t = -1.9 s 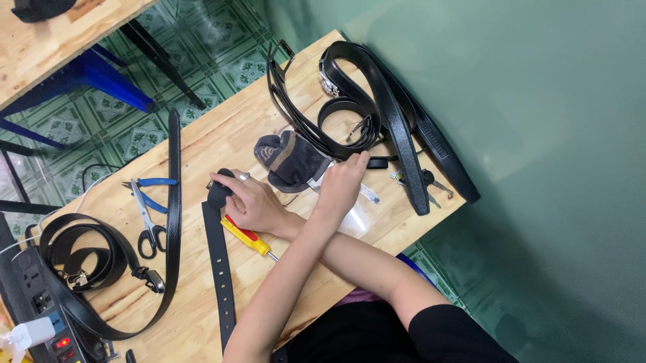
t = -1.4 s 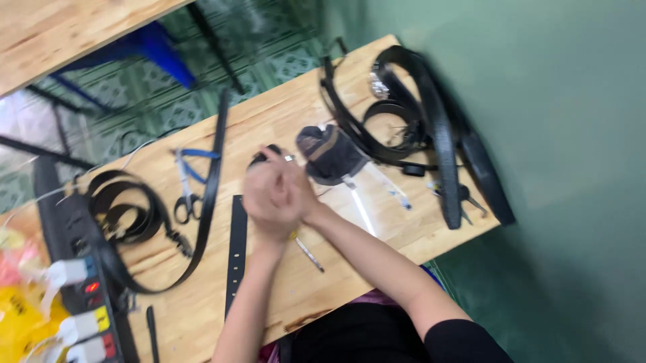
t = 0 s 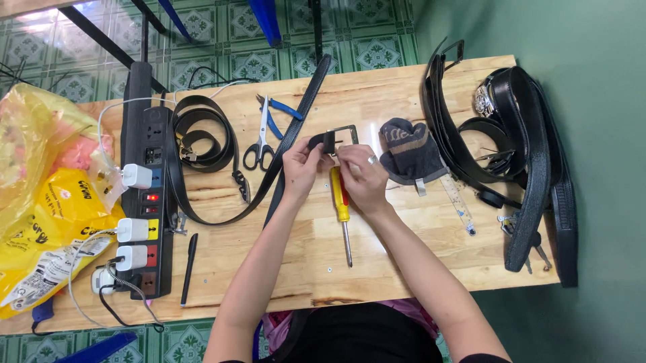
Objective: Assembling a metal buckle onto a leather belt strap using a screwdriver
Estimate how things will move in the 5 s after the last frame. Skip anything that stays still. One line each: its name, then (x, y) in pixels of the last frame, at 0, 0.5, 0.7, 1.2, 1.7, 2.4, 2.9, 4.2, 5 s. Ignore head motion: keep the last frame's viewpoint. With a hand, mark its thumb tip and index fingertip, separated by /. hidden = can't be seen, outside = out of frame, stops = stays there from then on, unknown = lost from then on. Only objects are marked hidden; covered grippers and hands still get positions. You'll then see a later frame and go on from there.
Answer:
black leather belt strap with punched holes: (321, 142) (314, 137) (307, 140) (323, 141) (330, 145) (333, 156) (337, 155) (338, 162) (329, 144)
silver rectangular pin buckle: (344, 138) (354, 147) (359, 142) stops
left hand: (320, 144)/(326, 140) (310, 139)/(309, 134) (310, 142)/(303, 140) (321, 142)/(308, 136) (330, 145)/(322, 131) (332, 153)/(335, 154) (329, 147)/(332, 147) (328, 160)/(329, 154) (326, 152)/(315, 123)
right hand: (338, 157)/(336, 156) (340, 157)/(336, 158) (346, 153)/(341, 153) (343, 152)/(340, 150) (332, 155)/(346, 131) (361, 151)/(345, 149) (346, 156)/(348, 142) (357, 162)/(362, 157) (333, 168)/(338, 167)

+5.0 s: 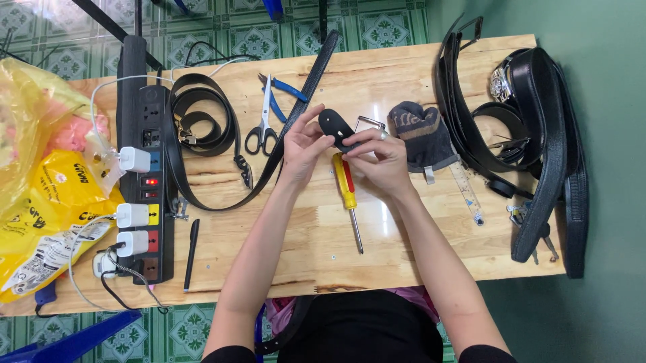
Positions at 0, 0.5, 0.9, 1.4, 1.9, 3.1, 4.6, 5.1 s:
black leather belt strap with punched holes: (337, 129) (328, 122) (319, 125) (290, 165) (280, 169) (333, 121) (338, 120) (340, 121)
blue-handled cutting pliers: (278, 92) (278, 92) (278, 92) (267, 90) hidden (384, 156) (359, 150) (360, 148)
left hand: (334, 138)/(322, 106) (326, 128)/(314, 108) (332, 131)/(326, 119) (339, 146)/(337, 136) (334, 126)/(322, 106) (339, 130)/(322, 102) (340, 133)/(334, 119) (338, 133)/(334, 122)
right hand: (341, 155)/(346, 154) (354, 139)/(354, 136) (354, 138)/(350, 140) (260, 126)/(279, 92) (251, 93)/(258, 75) (359, 162)/(373, 148) (348, 143)/(359, 133) (349, 139)/(359, 129)

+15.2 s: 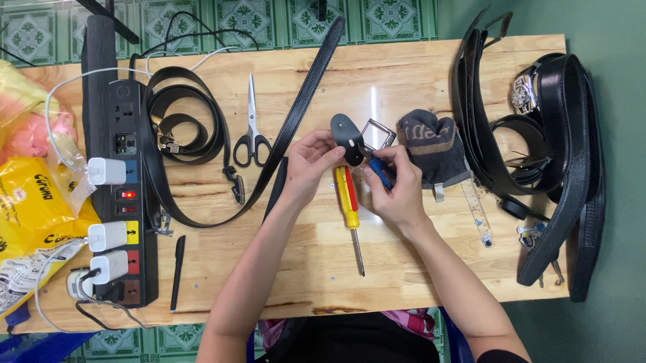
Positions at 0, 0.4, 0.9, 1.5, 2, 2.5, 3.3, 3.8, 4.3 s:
left hand: (342, 148)/(338, 136) (347, 153)/(343, 141) (353, 157)/(349, 145) (354, 157)/(349, 147) (351, 154)/(344, 143) (352, 155)/(347, 143) (344, 147)/(338, 134) (337, 147)/(329, 120) (346, 157)/(337, 117)
right hand: (367, 167)/(377, 156) (362, 167)/(375, 157) (364, 163)/(379, 155) (370, 162)/(379, 155) (369, 161)/(378, 154) (368, 163)/(377, 155) (372, 162)/(378, 158) (370, 167)/(372, 155) (360, 171)/(360, 157)

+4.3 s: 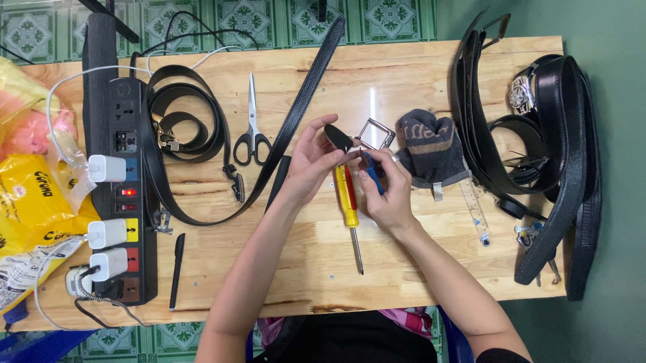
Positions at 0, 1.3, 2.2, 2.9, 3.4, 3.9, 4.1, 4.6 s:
left hand: (346, 155)/(336, 116) (337, 142)/(335, 139) (336, 140)/(341, 145) stops

